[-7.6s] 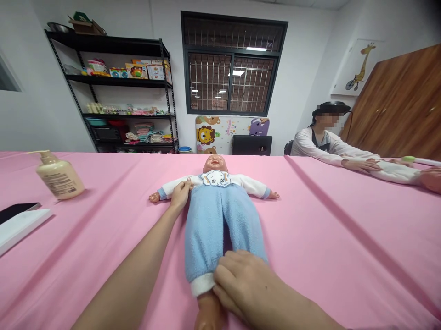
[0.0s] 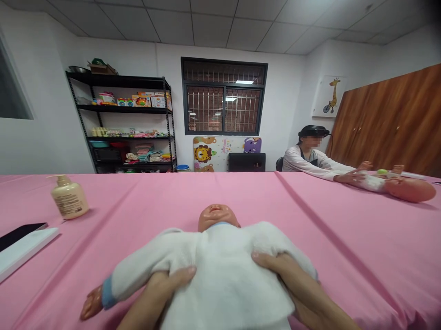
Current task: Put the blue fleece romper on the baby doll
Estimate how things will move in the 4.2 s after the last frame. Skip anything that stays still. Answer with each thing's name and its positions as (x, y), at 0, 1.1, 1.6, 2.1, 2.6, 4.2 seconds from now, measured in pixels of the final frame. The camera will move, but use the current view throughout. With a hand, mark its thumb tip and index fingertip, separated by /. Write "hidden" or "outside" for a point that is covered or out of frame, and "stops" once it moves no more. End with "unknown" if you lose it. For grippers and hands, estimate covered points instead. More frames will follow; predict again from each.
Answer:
baby doll in white top: (224, 289) (215, 224) (213, 211) stops
left hand: (192, 260)/(192, 259) (199, 211)/(191, 219) (192, 200)/(188, 210) (200, 210)/(198, 209) (190, 205)/(190, 204) (199, 213)/(193, 211)
right hand: (251, 254)/(246, 254) (225, 208)/(229, 212) (230, 197)/(233, 204) (231, 215)/(230, 206) (233, 210)/(230, 209) (225, 213)/(227, 208)

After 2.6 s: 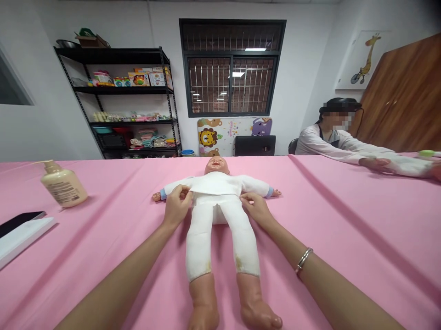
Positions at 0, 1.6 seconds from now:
left hand: (192, 193)/(192, 193) (202, 203)/(196, 201)
right hand: (242, 199)/(239, 198) (233, 203)/(235, 197)

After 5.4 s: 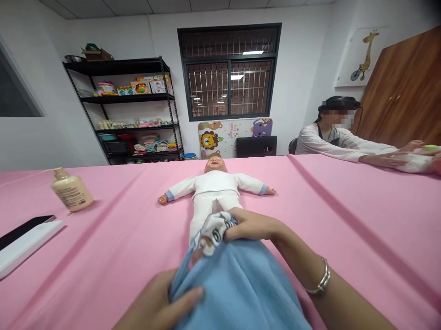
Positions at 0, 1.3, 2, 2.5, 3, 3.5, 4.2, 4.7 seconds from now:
blue fleece romper: (234, 280) (217, 246) (204, 255) (210, 252) (209, 253) (211, 251) (211, 245) (209, 241)
right hand: (226, 244)/(219, 241) (216, 214)/(215, 205) (208, 244)/(201, 220) (223, 224)/(209, 205) (220, 228)/(213, 224) (215, 222)/(211, 217) (212, 216)/(211, 205) (217, 212)/(218, 212)

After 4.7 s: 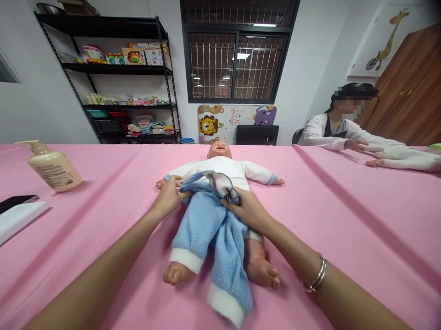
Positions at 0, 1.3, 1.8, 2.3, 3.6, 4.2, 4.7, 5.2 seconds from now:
blue fleece romper: (214, 231) (230, 237) (230, 232) (237, 253) (226, 226) (222, 222) (227, 214) (222, 208)
left hand: (194, 190)/(186, 179) (230, 212)/(213, 168) (223, 219)/(223, 217) (245, 247)/(247, 252) (229, 207)/(246, 193) (225, 191)/(228, 192) (227, 195)/(235, 182) (225, 184)/(228, 171)
right hand: (224, 201)/(225, 200) (235, 195)/(220, 195) (236, 200)/(238, 185) unknown

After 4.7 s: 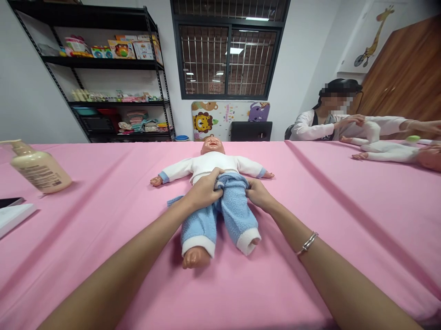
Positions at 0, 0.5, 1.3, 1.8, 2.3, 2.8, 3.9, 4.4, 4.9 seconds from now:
baby doll in white top: (216, 171) (216, 171) (212, 184) (211, 187) (217, 180) (217, 190) (219, 194) (219, 194) (221, 189)
blue fleece romper: (220, 209) (216, 204) (215, 209) (216, 211) (222, 208) (220, 216) (221, 220) (221, 220) (224, 215)
left hand: (220, 191)/(228, 178) (218, 180)/(221, 167) (198, 175)/(200, 172) (197, 182)/(200, 179) (198, 177)/(201, 179) (199, 180)/(200, 175) (200, 177)/(199, 181) (188, 206)/(200, 192) (196, 195)/(205, 183)
right hand: (238, 192)/(233, 190) (240, 190)/(236, 185) (232, 189)/(228, 187) (236, 186)/(231, 182) (241, 184)/(243, 185) (247, 179)/(250, 178) (239, 177)/(240, 179) (246, 194)/(239, 191) (241, 180)/(241, 176)

